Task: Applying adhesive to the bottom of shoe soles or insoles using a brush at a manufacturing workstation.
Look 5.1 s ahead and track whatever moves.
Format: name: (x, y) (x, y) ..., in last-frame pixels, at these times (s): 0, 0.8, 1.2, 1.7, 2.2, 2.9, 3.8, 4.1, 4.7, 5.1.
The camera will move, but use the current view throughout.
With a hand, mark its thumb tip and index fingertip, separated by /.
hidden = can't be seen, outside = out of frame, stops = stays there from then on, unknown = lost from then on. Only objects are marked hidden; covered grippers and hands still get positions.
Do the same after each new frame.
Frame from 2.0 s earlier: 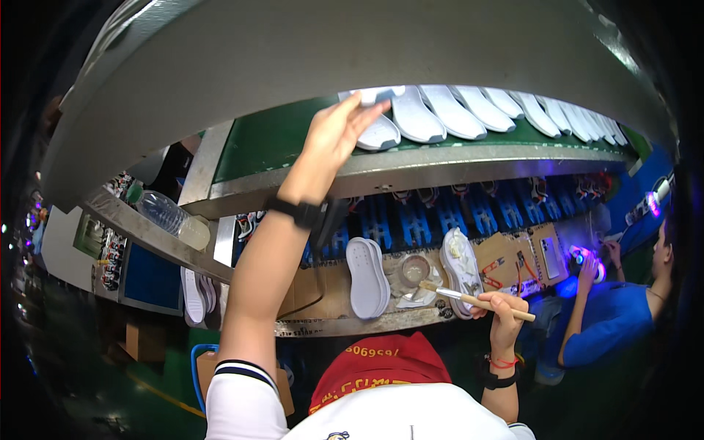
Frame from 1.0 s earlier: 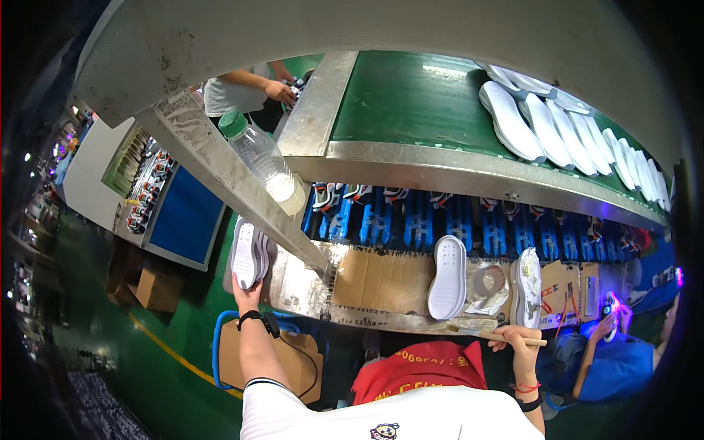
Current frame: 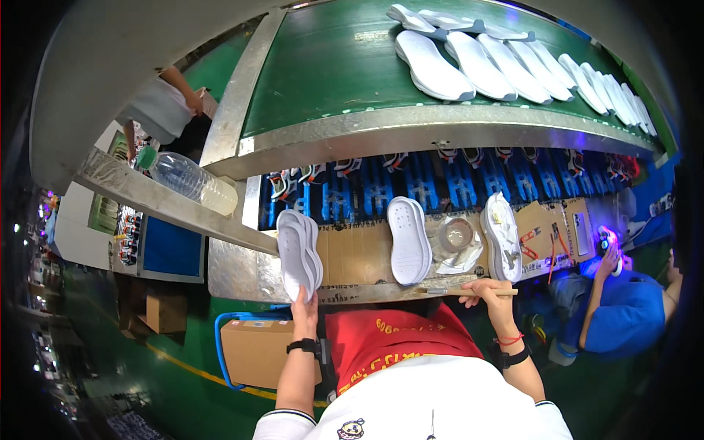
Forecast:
wooden-handled glue brush: (466, 291) (466, 303) (464, 306) (472, 298) (480, 296) (508, 273) (476, 244) (480, 243) (477, 286) (476, 286)
white shoe sole: (294, 255) (384, 229) (395, 228) (396, 225) (412, 215) (446, 77) stops
white shoe sole: hidden (310, 247) (310, 247) (310, 247) (310, 247) (310, 247) (310, 247) (296, 241) (404, 208) (405, 210)
left hand: (304, 287)/(301, 285) (385, 285)/(376, 263) (393, 286)/(384, 263) (396, 285)/(386, 262) (407, 279)/(396, 256) (396, 189)/(402, 187) (283, 277)/(277, 275) (316, 278)/(304, 260) (402, 268)/(390, 247) (402, 271)/(391, 249)
right hand: (478, 285)/(467, 287) (477, 295)/(465, 295) (471, 299)/(463, 300) (478, 293)/(470, 294) (489, 290)/(480, 292) (518, 267)/(506, 264) (476, 241)/(472, 240) (484, 239)/(478, 239) (490, 280)/(478, 279) (487, 279)/(477, 280)

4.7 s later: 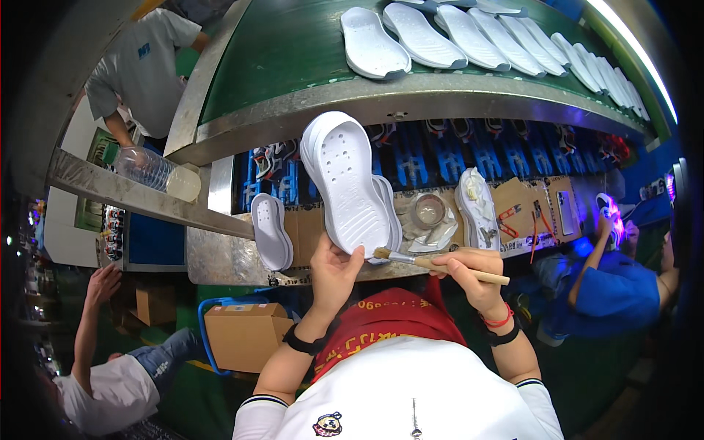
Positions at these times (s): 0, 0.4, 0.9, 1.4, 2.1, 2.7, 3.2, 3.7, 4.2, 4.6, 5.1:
wooden-handled glue brush: (440, 266) (438, 267) (446, 259) (476, 250) (466, 268) (440, 280) (442, 277) (453, 272) (490, 256) (479, 259) (474, 267)
white shoe sole: (347, 185) (345, 187) (350, 184) (308, 42) (332, 42) stops
white shoe sole: (387, 211) (387, 211) (387, 211) (387, 211) (375, 216) (345, 206) (356, 208) (368, 192) (329, 3) outside outside
left hand: (360, 248)/(348, 225) (360, 250)/(348, 228) (363, 248)/(351, 224) (314, 75)/(330, 76) (360, 250)/(356, 241) (359, 261)/(350, 235) (361, 265)/(352, 236) (372, 253)/(357, 222) (336, 3)/(349, 9) (367, 232)/(359, 224) (365, 245)/(360, 240)
right hand: (454, 260)/(441, 259) (450, 260)/(439, 260) (457, 253)/(446, 251) (498, 244)/(480, 243) (479, 261)/(465, 260) (445, 273)/(435, 273) (450, 270)/(441, 270) (467, 263)/(456, 265) (511, 252)/(492, 248) (500, 254)/(481, 253) (490, 260)/(473, 260)

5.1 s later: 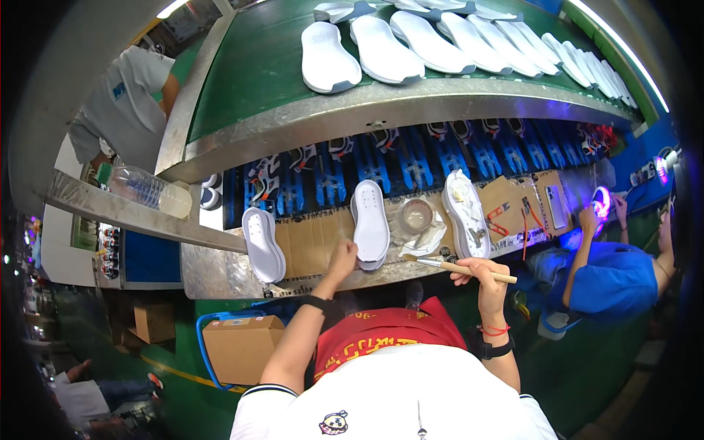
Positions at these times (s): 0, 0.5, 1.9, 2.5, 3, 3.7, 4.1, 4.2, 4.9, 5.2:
wooden-handled glue brush: (462, 269) (436, 281) (441, 266) (493, 252) (467, 259) (433, 268) (435, 271) (434, 272) (414, 283) (419, 280)
white shoe sole: (370, 223) (333, 207) (353, 204) (349, 75) (334, 43) (319, 14) stops
white shoe sole: (263, 244) (263, 244) (263, 244) (263, 244) (263, 244) (263, 244) (254, 243) (254, 242) (317, 206) (320, 206)
left hand: (356, 248)/(352, 243) (351, 264)/(332, 234) (358, 266)/(339, 232) (346, 129)/(334, 109) (310, 168)/(305, 156) (267, 274)/(259, 273) (251, 274)/(254, 274) (255, 273)/(258, 269) (330, 271)/(317, 247) (331, 271)/(318, 247)
right hand: (477, 262)/(461, 262) (444, 274)/(433, 273) (446, 260)/(437, 263) (514, 249)/(494, 246) (486, 252)/(468, 252) (450, 259)/(434, 261) (450, 263)/(435, 265) (450, 263)/(435, 265) (417, 275)/(406, 277) (423, 271)/(412, 273)

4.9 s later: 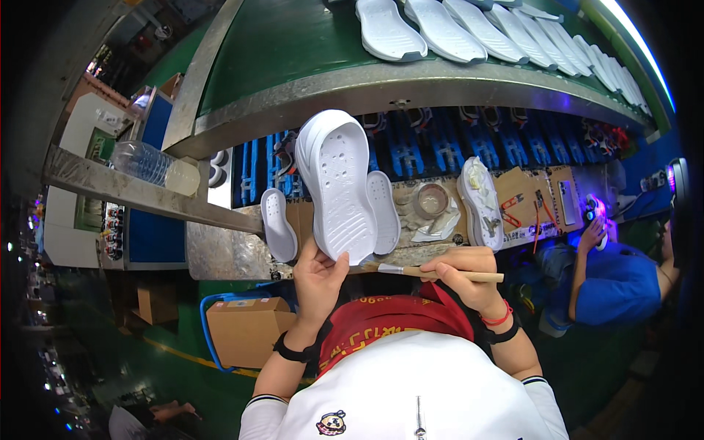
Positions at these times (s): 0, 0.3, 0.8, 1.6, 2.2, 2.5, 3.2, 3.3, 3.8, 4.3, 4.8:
wooden-handled glue brush: (435, 273) (439, 270) (444, 267) (446, 258) (481, 230) (469, 216) (461, 209) (459, 213) (470, 249) (454, 251) (465, 248)
white shoe sole: (339, 187) (341, 186) (352, 179) (349, 175) (365, 14) stops
white shoe sole: (383, 211) (383, 211) (383, 211) (383, 211) (383, 211) (383, 211) (371, 202) (361, 202) (355, 170) (365, 170) (369, 175)
left hand: (346, 254)/(334, 230) (348, 255)/(335, 229) (354, 255)/(342, 228) (358, 247)/(344, 221) (342, 61)/(361, 66) (363, 225)/(359, 219) (365, 252)/(362, 235) (367, 252)/(362, 231) (373, 234)/(361, 214) (378, 237)/(365, 210) (380, 241)/(364, 211)
right hand: (437, 265)/(426, 266) (444, 261)/(432, 263) (451, 260)/(441, 260) (452, 250)/(441, 251) (501, 224)/(484, 223) (474, 213)/(467, 211) (458, 207)/(454, 206) (459, 208)/(454, 207) (481, 239)/(467, 239) (466, 245)/(456, 246) (473, 244)/(464, 242)

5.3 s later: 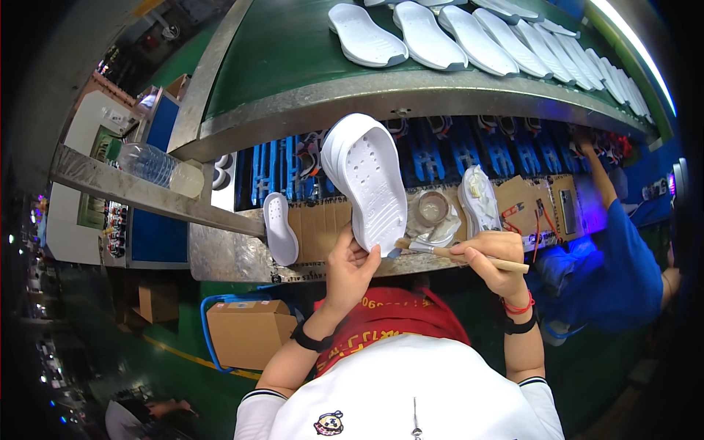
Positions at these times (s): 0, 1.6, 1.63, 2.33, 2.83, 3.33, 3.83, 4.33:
wooden-handled glue brush: (462, 256) (459, 258) (458, 259) (434, 270) (435, 265) (437, 259) (489, 236) (500, 259)
white shoe sole: (367, 185) outside stops
white shoe sole: (280, 229) (276, 218) (275, 219) (334, 195) (344, 196) (349, 194) (341, 87) (365, 44)
left hand: (378, 247)/(367, 221) (283, 256)/(279, 248) (287, 256)/(282, 246) (349, 252)/(339, 234) (352, 255)/(341, 232) (355, 255)/(347, 235) (343, 136)/(311, 101) (353, 51)/(342, 41)
right hand: (469, 250)/(460, 251) (474, 252)/(458, 251) (474, 253)/(458, 252) (440, 260)/(429, 261) (444, 256)/(435, 260) (445, 251)/(437, 255) (512, 232)/(492, 231) (516, 257)/(499, 251)

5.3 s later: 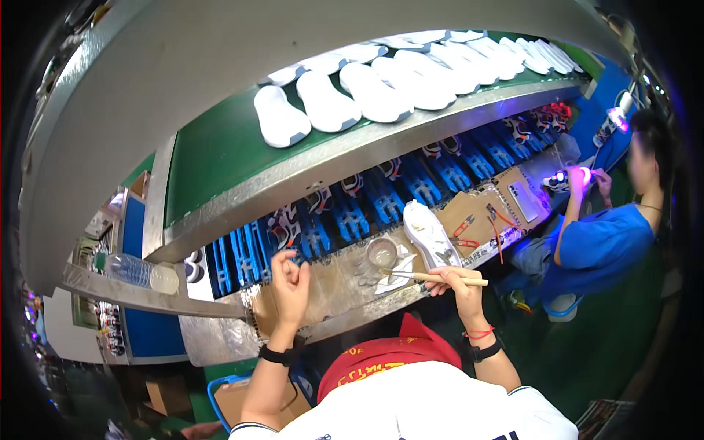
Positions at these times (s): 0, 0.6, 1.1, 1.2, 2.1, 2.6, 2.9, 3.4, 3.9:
wooden-handled glue brush: (436, 277) (467, 256) (435, 252) (434, 257) (376, 271) (383, 280) (395, 287) (401, 265) (391, 258)
stack of white shoe soles: hidden hidden (209, 330) (209, 330) (202, 334) (213, 327) (253, 358) (300, 286) (300, 289)
left hand: (304, 266)/(292, 255) (299, 375)/(296, 374) (319, 372)/(316, 368) (319, 370)/(316, 366) (229, 344)/(234, 351) (234, 346)/(235, 345) (278, 383)/(271, 374) (319, 316)/(313, 309) (302, 321)/(294, 312)
right hand: (446, 271)/(432, 271) (460, 247)/(450, 239) (454, 252)/(436, 251) (449, 253)/(429, 254) (402, 268)/(385, 270) (398, 276)/(382, 279) (415, 276)/(395, 281) (399, 258)/(394, 262) (389, 254)/(388, 257)

